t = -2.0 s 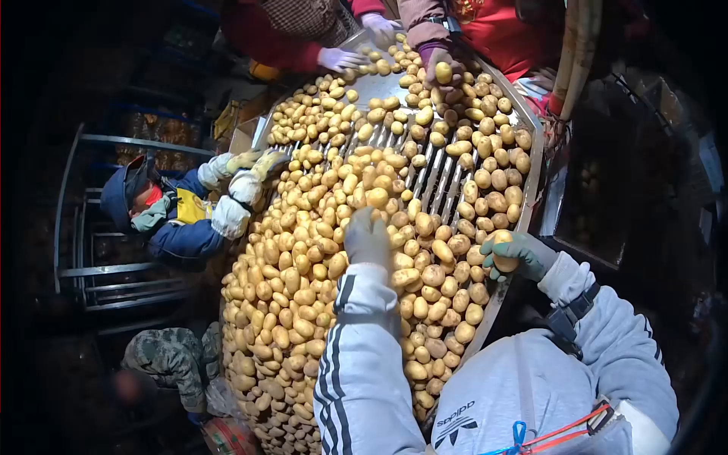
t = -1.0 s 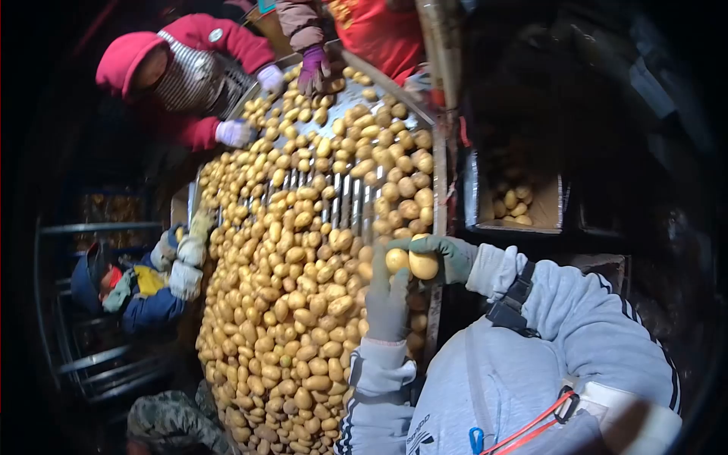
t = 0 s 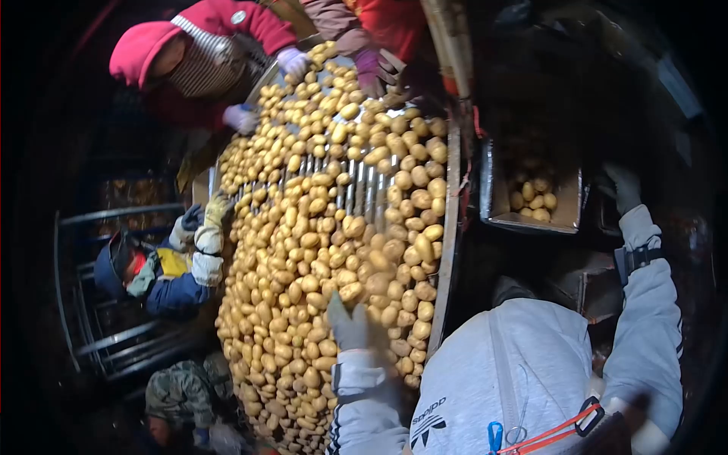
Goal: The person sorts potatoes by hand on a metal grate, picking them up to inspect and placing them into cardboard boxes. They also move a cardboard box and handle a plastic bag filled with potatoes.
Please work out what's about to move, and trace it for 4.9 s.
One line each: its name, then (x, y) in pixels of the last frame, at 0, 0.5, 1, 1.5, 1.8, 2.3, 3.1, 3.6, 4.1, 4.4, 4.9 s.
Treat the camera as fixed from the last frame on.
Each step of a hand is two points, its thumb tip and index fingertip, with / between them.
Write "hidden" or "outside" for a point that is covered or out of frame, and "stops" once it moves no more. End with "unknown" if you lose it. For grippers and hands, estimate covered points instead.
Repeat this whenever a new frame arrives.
oval yellow potato: hidden hidden hidden (303, 272) (319, 263) (322, 312) (398, 276) (419, 286) (418, 305) (427, 297) (434, 286)
oval yellow potato: hidden hidden hidden hidden hidden hidden hidden (339, 301) (401, 305) (409, 293) (415, 277)
small yellow potato: hidden hidden hidden hidden hidden hidden hidden hidden hidden (350, 317) (383, 298)
left hand: (361, 306)/(334, 292) (362, 266)/(336, 248) (334, 291)/(312, 281) (344, 269)/(326, 254) (328, 278)/(313, 268) (310, 309)/(313, 293) (369, 323)/(354, 308) (354, 311)/(333, 298) (387, 301)/(383, 289) (356, 320)/(344, 311) (377, 298)/(384, 290)
right hand: (608, 165)/(603, 164) (395, 277)/(391, 275) (369, 293)/(366, 280) (361, 237)/(359, 232) (356, 257)/(355, 258) (324, 275)/(316, 260) (392, 276)/(382, 275) (408, 283)/(392, 280) (401, 305)/(381, 297) (399, 281)/(396, 296) (407, 256)/(397, 276)

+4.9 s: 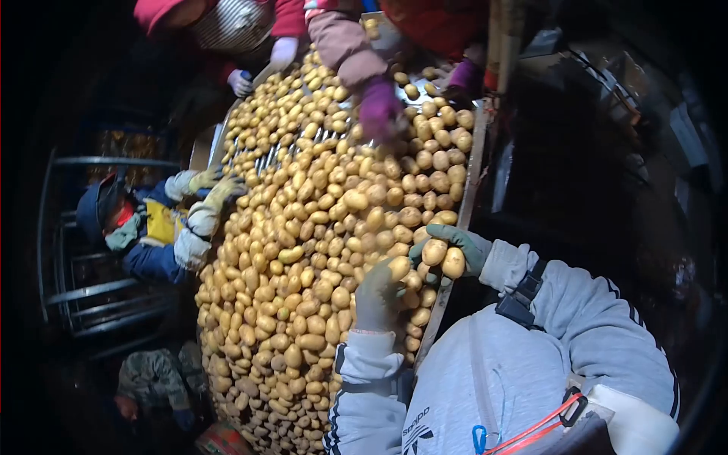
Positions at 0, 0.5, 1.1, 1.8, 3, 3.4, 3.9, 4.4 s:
oval yellow potato: (453, 263) (537, 225) hidden hidden hidden hidden hidden hidden
oval yellow potato: (433, 251) (526, 206) hidden hidden hidden hidden hidden hidden
small yellow potato: (398, 268) (506, 205) hidden hidden hidden hidden hidden hidden
oval tan potato: hidden hidden hidden (349, 291) (380, 244) (384, 245) (385, 246) (390, 265)
oblong yellow potato: hidden hidden hidden hidden hidden hidden (285, 238) (331, 275)
left hand: (394, 267)/(399, 261) (507, 217)/(494, 206) (378, 279)/(369, 269) (359, 290)/(342, 278) (326, 227)/(299, 217) (294, 229)/(286, 223) (283, 237)/(279, 220) (318, 261)/(321, 246)
right hand: (429, 229)/(414, 249) (532, 193)/(507, 201) (561, 172)/(549, 174) (359, 242)/(356, 245) (365, 240)/(357, 241) (371, 247)/(357, 243) (366, 240)/(362, 243) (367, 247)/(364, 260)

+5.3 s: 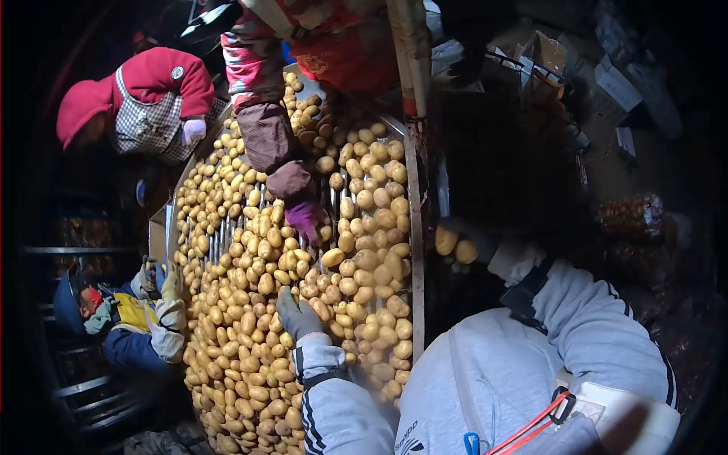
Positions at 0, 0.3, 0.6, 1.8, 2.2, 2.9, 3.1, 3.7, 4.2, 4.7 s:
oval tan potato: (466, 251) (507, 207) hidden hidden hidden hidden hidden hidden hidden hidden
oblong yellow potato: (446, 238) (492, 193) hidden hidden hidden hidden hidden hidden hidden hidden
long greenish-yellow potato: (295, 304) (298, 301) (320, 298) (419, 269) (407, 271) (474, 240) (505, 229) hidden hidden hidden
oblong yellow potato: hidden hidden hidden (301, 247) (309, 267) (451, 222) (487, 208) hidden hidden hidden
left hand: (302, 303)/(287, 288) (302, 301)/(289, 288) (327, 295)/(313, 284) (297, 254)/(289, 249) (304, 278)/(305, 262) (400, 264)/(386, 246) (403, 268)/(388, 251) (412, 268)/(399, 248) (332, 325)/(300, 321) (363, 242)/(342, 232)
right hand: (445, 222)/(442, 245) (502, 170)/(494, 186) (489, 168)/(482, 183) (400, 253)/(395, 264) (392, 252)/(381, 261) (455, 214)/(443, 229) (494, 198)/(479, 208) (545, 130)/(533, 127) (399, 278)/(394, 286) (378, 264)/(362, 261)

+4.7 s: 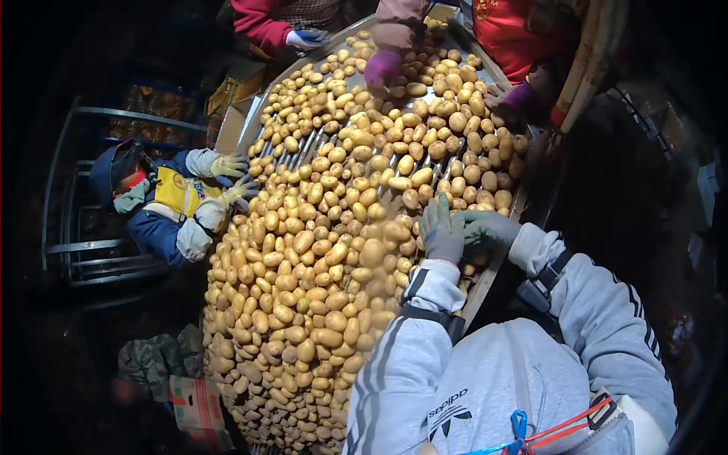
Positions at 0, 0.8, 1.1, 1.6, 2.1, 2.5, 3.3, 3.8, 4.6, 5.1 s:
large yellow potato: hidden (372, 250) (377, 246) (404, 272) (457, 259) (472, 261) (533, 244) hidden hidden hidden
oval tan potato: hidden (409, 172) (420, 186) (429, 275) (484, 269) (498, 280) (545, 272) hidden hidden hidden
oblong yellow potato: hidden hidden hidden hidden hidden (341, 250) (519, 261) hidden hidden hidden
left hand: (459, 218)/(442, 198) (378, 256)/(364, 243) (370, 242)/(373, 236) (384, 263)/(393, 262) (404, 292)/(398, 273) (345, 261)/(336, 242) (504, 273)/(503, 240) (548, 308)/(553, 297) (398, 332)/(392, 319) (339, 342)/(311, 333)
right hand: (467, 247)/(453, 237) (409, 187)/(408, 167) (411, 191)/(423, 183) (402, 255)/(398, 270) (463, 248)/(450, 258) (484, 264)/(465, 257) (546, 239)/(517, 240) (617, 207)/(606, 200) (377, 267)/(375, 258) (380, 268)/(377, 253)

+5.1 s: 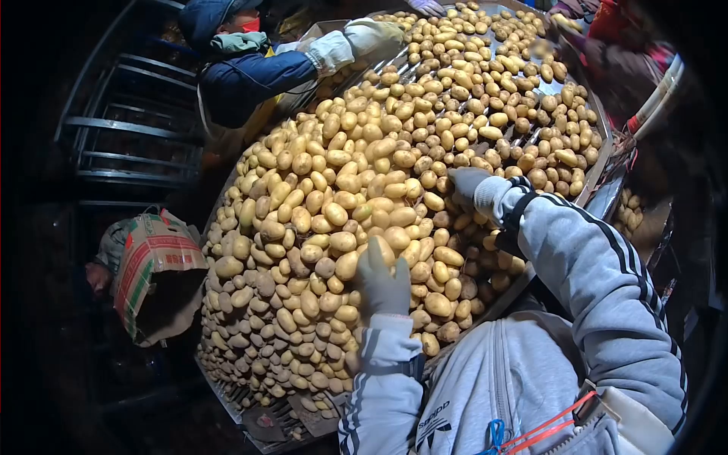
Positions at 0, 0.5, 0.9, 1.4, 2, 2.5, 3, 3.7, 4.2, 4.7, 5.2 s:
long yellow potato: hidden hidden hidden hidden hidden hidden hidden (407, 246) (416, 248) (493, 209) (510, 218)
left hand: (400, 259)/(372, 239) (424, 241)/(421, 228) (418, 241)/(415, 230) (431, 240)/(423, 227) (414, 242)/(411, 234) (439, 233)/(426, 218) (472, 173)/(463, 151) (399, 224)/(407, 213) (420, 226)/(415, 216) (446, 205)/(430, 196) (447, 218)/(433, 207)
right hand: (457, 198)/(454, 184) (486, 201)/(482, 191) (547, 219)/(536, 216) (641, 300)/(635, 299) (632, 309)/(626, 310) (523, 199)/(517, 187) (505, 195)/(502, 175) (513, 198)/(515, 198) (453, 226)/(453, 215) (501, 208)/(486, 203) (503, 202)/(495, 212)

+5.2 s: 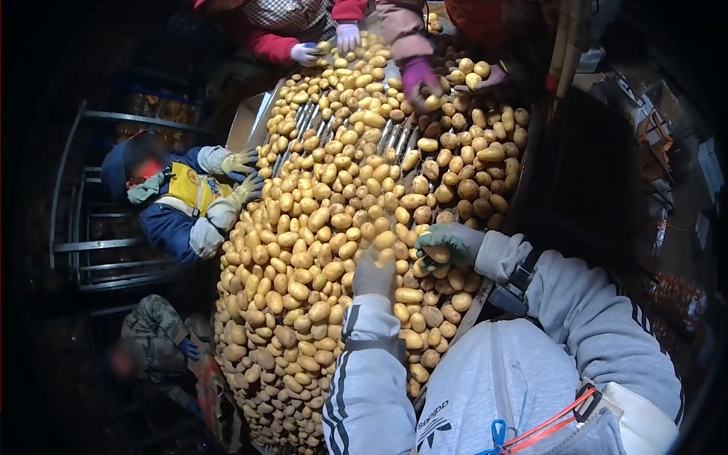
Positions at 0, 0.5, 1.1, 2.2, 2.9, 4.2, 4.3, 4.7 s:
long yellow potato: (436, 251) (445, 244) (519, 233) hidden hidden hidden hidden hidden
oval yellow potato: (384, 255) (421, 251) (493, 251) (556, 226) hidden hidden hidden hidden
left hand: (391, 263)/(377, 256) (424, 253)/(415, 245) (497, 218)/(500, 208) (555, 228)/(562, 202) (359, 272)/(348, 263) (344, 245)/(331, 237) (346, 242)/(333, 235) (375, 224)/(362, 221)
right hand: (423, 241)/(420, 251) (444, 232)/(434, 245) (511, 212)/(489, 208) (579, 222)/(567, 218) (547, 195)/(532, 200) (429, 248)/(424, 248) (430, 248)/(424, 248) (435, 241)/(425, 243)

